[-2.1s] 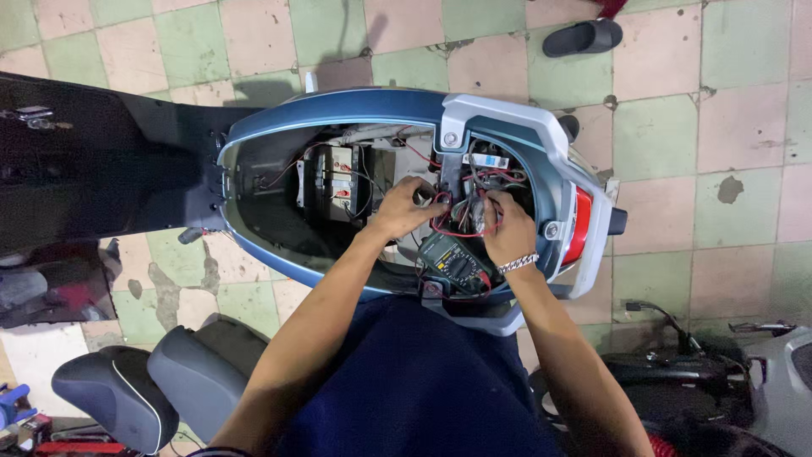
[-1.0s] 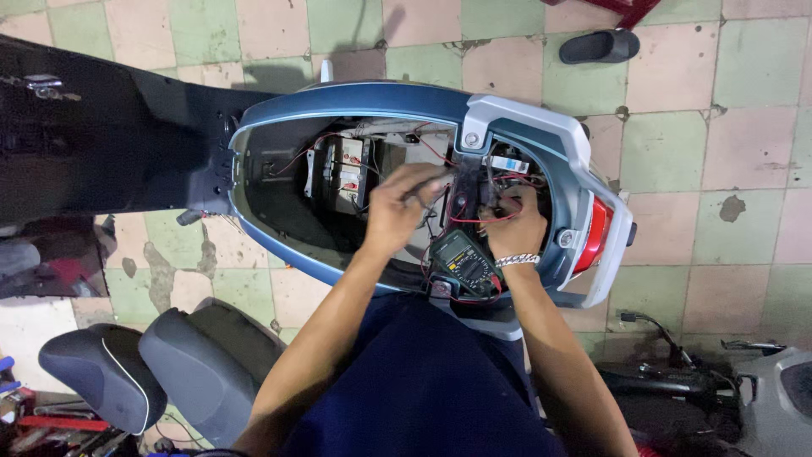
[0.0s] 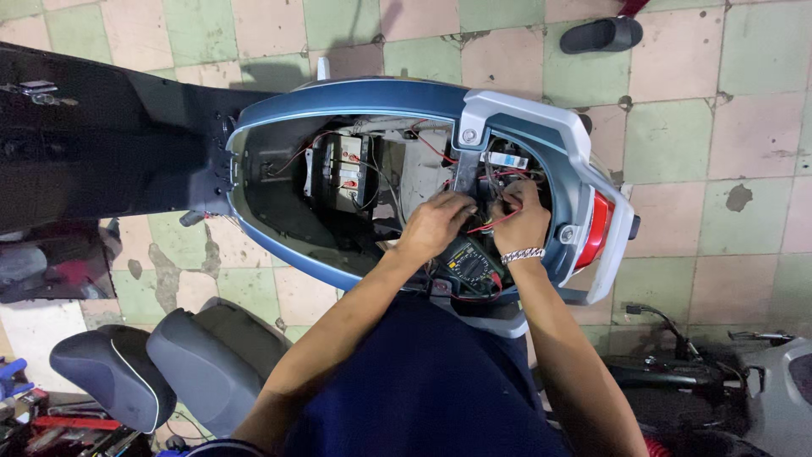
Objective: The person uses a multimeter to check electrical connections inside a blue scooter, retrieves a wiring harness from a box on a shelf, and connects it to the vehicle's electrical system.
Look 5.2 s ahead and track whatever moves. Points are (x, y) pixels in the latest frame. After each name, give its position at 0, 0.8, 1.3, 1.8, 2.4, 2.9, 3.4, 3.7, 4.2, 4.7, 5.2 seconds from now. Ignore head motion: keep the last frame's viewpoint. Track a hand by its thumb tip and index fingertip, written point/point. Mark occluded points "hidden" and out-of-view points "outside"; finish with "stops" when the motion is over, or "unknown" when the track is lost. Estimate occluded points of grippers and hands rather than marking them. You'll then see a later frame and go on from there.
red test probe with lead: (506, 215) (513, 207) (511, 205) (512, 205) (507, 205) (501, 204) (499, 202) (501, 201) (503, 204) (510, 233) (435, 252)
black test probe with lead: (462, 212) (484, 182) (488, 181) (478, 206) (480, 202) (479, 199) (479, 196) (478, 203) (481, 213) (415, 219) (413, 267)
left hand: (469, 213)/(470, 204) (486, 186)/(481, 176) (487, 186)/(485, 178) (467, 218)/(482, 204) (472, 215)/(480, 205) (469, 216)/(483, 203) (471, 213)/(484, 199) (469, 216)/(474, 207) (471, 226)/(476, 219) (428, 206)/(425, 207) (428, 294)/(431, 267)
right hand: (499, 201)/(511, 190) (498, 201)/(512, 188) (499, 199)/(512, 186) (503, 199)/(512, 187) (501, 200)/(509, 187) (497, 190)/(504, 188) (498, 191)/(505, 186) (496, 192)/(504, 184) (497, 195)/(506, 185) (505, 226)/(507, 216) (442, 292)/(435, 253)

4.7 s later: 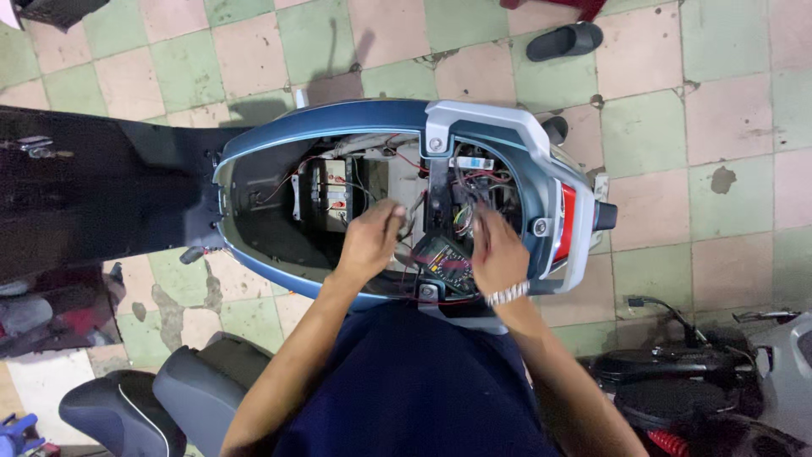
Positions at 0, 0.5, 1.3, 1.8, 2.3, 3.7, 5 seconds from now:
dark green digital multimeter: (445, 263) (445, 263) (443, 251) (398, 274) (301, 311) (220, 272) (266, 208)
red test probe with lead: (482, 228) (412, 253) (368, 249) (360, 248) hidden (204, 268) hidden
black test probe with lead: (388, 223) (392, 270) (382, 260) hidden hidden hidden hidden
left hand: (400, 210)/(397, 212) (408, 295)/(409, 269) (386, 256)/(384, 275) (385, 262)/(386, 258) (271, 271)/(301, 301) (217, 274)/(211, 279) (268, 222)/(259, 221)
right hand: (477, 222)/(478, 213) (422, 292)/(410, 254) (441, 290)/(460, 232) (394, 318)/(420, 249) (351, 364)/(362, 308) (218, 307)/(228, 282) (222, 255)/(224, 244)

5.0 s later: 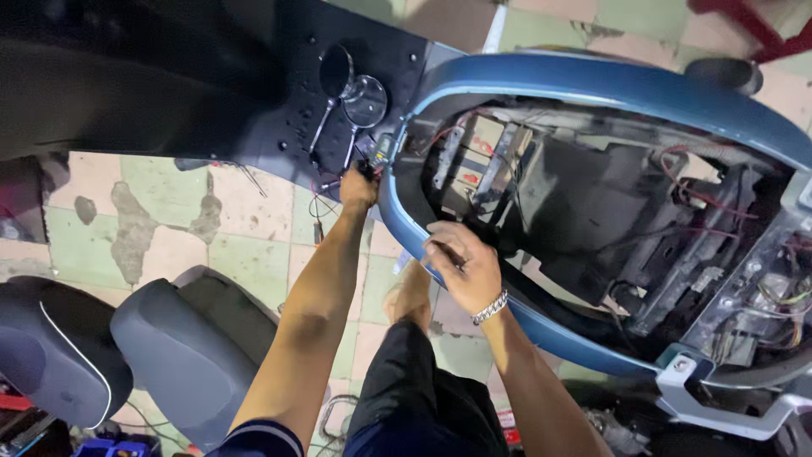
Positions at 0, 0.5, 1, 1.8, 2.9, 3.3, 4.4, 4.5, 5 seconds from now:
dark green digital multimeter: (378, 154) (361, 176) (611, 322) (675, 272) (755, 305) (736, 293) stops
red test probe with lead: hidden (356, 178) (548, 301) (634, 257) (718, 261) (743, 361) (794, 377) (792, 370) outside
black test probe with lead: hidden hidden hidden hidden (739, 318) (753, 334) (783, 369) (782, 362) outside
left hand: (381, 173)/(364, 167) (360, 181)/(349, 183) (544, 331)/(528, 311) (653, 292)/(618, 274) (706, 282)/(698, 264) (753, 410)/(770, 405) (717, 283)/(728, 259) (711, 283)/(723, 258) (738, 292)/(741, 273)
right hand: (432, 250)/(432, 233) (427, 246)/(427, 234) (616, 356)/(601, 330) (688, 304)/(682, 277) (730, 340)/(736, 315) (735, 356)/(713, 334) (788, 367)/(758, 350) (788, 361)/(764, 340) outside

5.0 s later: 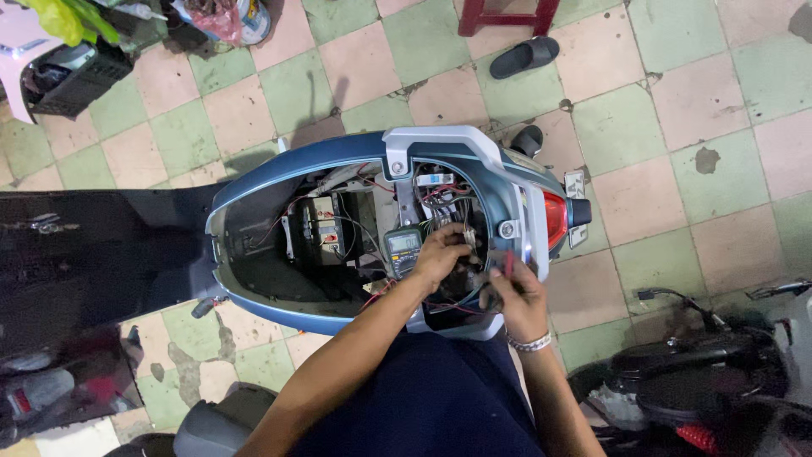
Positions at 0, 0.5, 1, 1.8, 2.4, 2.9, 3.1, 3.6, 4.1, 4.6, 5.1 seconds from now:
red test probe with lead: (509, 265) (488, 214) (486, 194) (485, 196) (507, 205) (499, 189) (494, 187) (491, 183) (477, 184) (485, 186) (486, 195)
black test probe with lead: (496, 267) (478, 219) (475, 198) (472, 198) (504, 219) (495, 207) (492, 204) (489, 202) (479, 199) (481, 205) (482, 214)
left hand: (469, 249)/(471, 234) (472, 245)/(470, 237) (474, 249)/(470, 240) (471, 222)/(476, 215) (473, 214)/(472, 217) (468, 216)/(472, 216) (471, 214)/(473, 217) (470, 216)/(474, 218) (457, 217)/(472, 213) (475, 206)/(472, 216) (474, 212)/(476, 221)
right hand: (496, 271)/(495, 250) (475, 222)/(491, 233) (470, 199)/(483, 197) (477, 200)/(491, 194) (490, 213)/(493, 212) (482, 194)/(494, 196) (478, 194)/(489, 196) (475, 193)/(487, 196) (466, 194)/(475, 189) (477, 198)/(482, 196) (479, 208)/(482, 203)

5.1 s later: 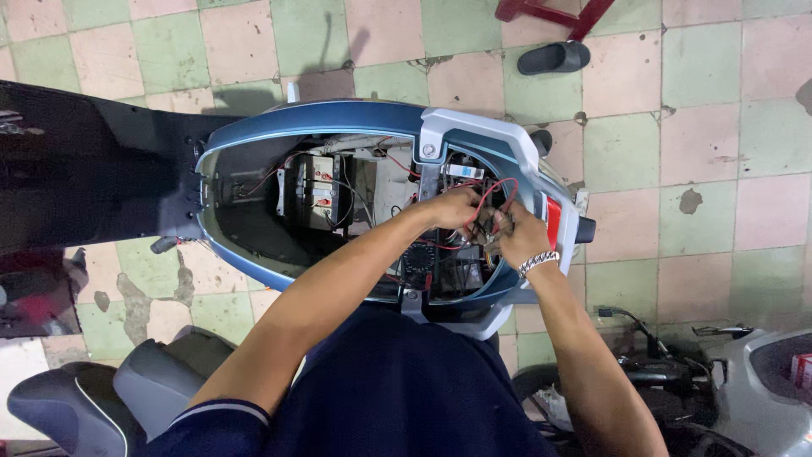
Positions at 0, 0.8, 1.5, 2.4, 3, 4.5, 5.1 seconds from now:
red test probe with lead: (506, 203) (515, 193) (492, 187) (474, 188) (454, 186) (458, 196) (468, 194)
black test probe with lead: (499, 221) (513, 214) (507, 208) (498, 212) (488, 201) stops
left hand: (487, 216)/(486, 224) (496, 212)/(487, 203) (486, 212)/(489, 207) (477, 200)/(478, 191) (464, 193)/(463, 191) (470, 209)/(469, 203) (465, 208)/(472, 203)
right hand: (497, 215)/(500, 210) (508, 206)/(520, 190) (494, 205)/(506, 198) (491, 219)/(507, 216) (484, 207)/(502, 222) (482, 213)/(490, 220) (480, 206)/(492, 223)

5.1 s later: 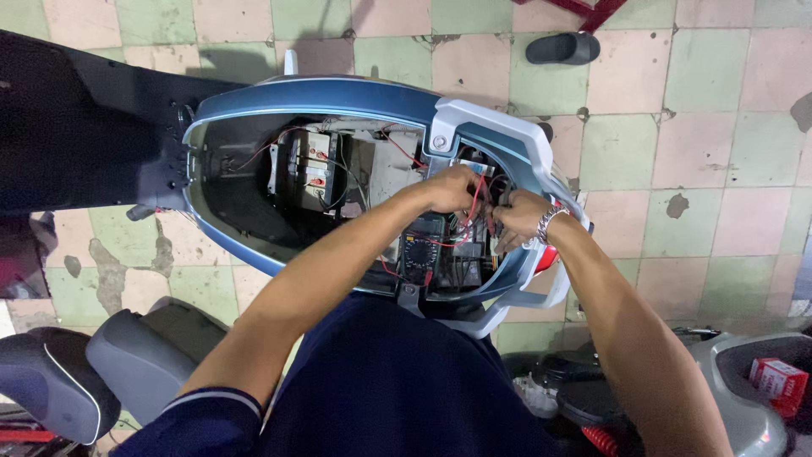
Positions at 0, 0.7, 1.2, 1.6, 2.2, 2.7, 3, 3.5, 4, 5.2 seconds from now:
red test probe with lead: (478, 194) (474, 189) (471, 167) (394, 230) hidden hidden hidden hidden hidden hidden
black test probe with lead: (500, 203) (498, 203) (512, 192) hidden hidden hidden hidden hidden hidden hidden
left hand: (474, 209)/(481, 204) (472, 213)/(476, 206) (481, 180)/(475, 174) (405, 230)/(420, 204) (309, 327)/(315, 307) (123, 395)/(126, 383) (46, 370)/(50, 359) outside/(10, 252) outside outside
right hand: (491, 209)/(501, 227) (492, 214)/(501, 229) (502, 185)/(514, 196) (453, 257)/(436, 214) (335, 345)/(332, 305) (120, 408)/(112, 397) (54, 362)/(50, 354) (99, 236)/(103, 228) outside outside

